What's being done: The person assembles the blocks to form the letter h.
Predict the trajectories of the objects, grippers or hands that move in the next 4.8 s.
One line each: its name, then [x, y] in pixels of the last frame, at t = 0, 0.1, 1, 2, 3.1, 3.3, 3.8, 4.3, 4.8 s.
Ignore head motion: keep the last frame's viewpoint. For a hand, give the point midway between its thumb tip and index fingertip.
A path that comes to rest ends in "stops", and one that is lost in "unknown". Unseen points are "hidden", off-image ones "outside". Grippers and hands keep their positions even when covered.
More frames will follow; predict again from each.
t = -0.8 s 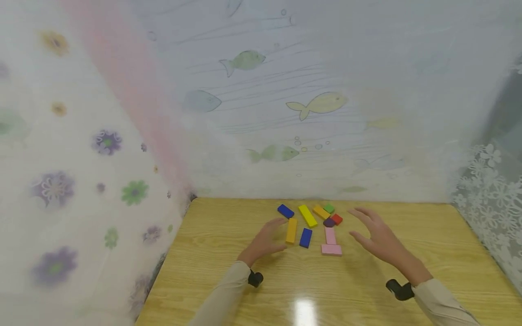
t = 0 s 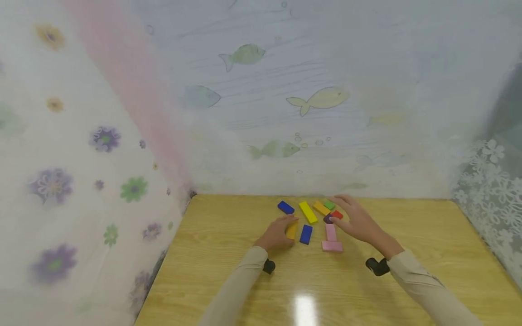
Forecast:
long orange block: [292, 228] [293, 229] [288, 236] [265, 272] [251, 287] stops
left hand: [294, 230] [294, 230] [289, 236] [268, 270] [255, 287] stops
right hand: [327, 209] [325, 208] [311, 203] [301, 207] [301, 213] [302, 213] [304, 213] [307, 208] [309, 210]

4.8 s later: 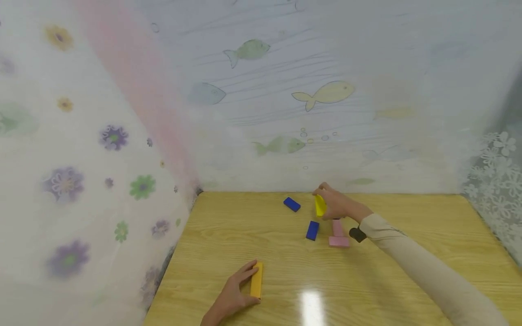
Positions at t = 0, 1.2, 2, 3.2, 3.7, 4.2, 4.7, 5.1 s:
long yellow block: [320, 206] [296, 219] [279, 228] [264, 243] [260, 249] stops
right hand: [315, 206] [290, 219] [273, 228] [259, 242] [254, 249] stops

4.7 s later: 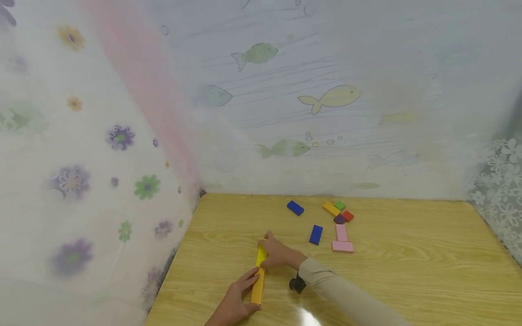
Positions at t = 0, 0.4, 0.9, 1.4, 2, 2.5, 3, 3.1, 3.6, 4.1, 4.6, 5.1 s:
left hand: [259, 289] [260, 289] [257, 282] [260, 264] stops
right hand: [256, 253] [258, 253] [261, 246] [267, 237] [279, 233] [297, 227] [311, 223] [314, 222] [325, 226] [333, 236] [339, 244] [338, 246]

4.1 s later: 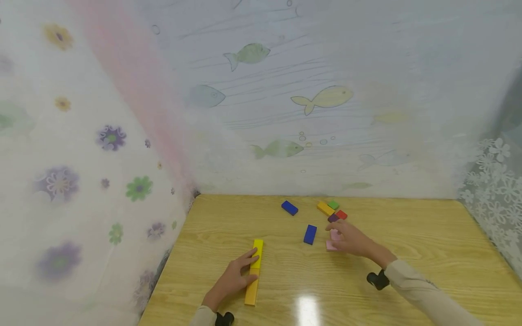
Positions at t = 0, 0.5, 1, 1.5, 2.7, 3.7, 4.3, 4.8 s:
pink block: [333, 245] [333, 245] [333, 248] [332, 250] [332, 262] [318, 249] [303, 240] [293, 234]
right hand: [326, 236] [333, 244] [332, 246] [329, 246] [325, 260] [313, 250] [298, 241] [287, 236]

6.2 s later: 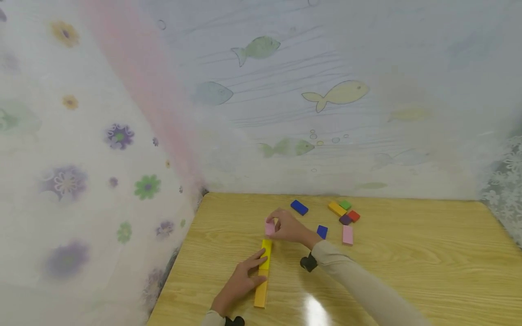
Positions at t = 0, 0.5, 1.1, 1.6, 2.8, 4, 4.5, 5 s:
right hand: [264, 230] [264, 226] [263, 232] [265, 233] [268, 233] [284, 222] [303, 222] [320, 228]

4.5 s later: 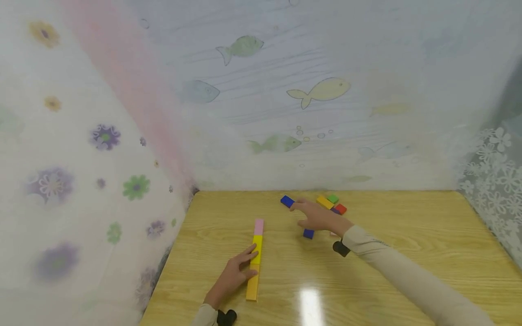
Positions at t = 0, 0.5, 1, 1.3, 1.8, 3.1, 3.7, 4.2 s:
pink block: [335, 226] [335, 226] [335, 226] [335, 226] [336, 229] [321, 223] [301, 216] [289, 212]
right hand: [291, 217] [308, 222] [321, 226] [325, 229] [330, 231] [315, 224] [296, 217] [284, 213]

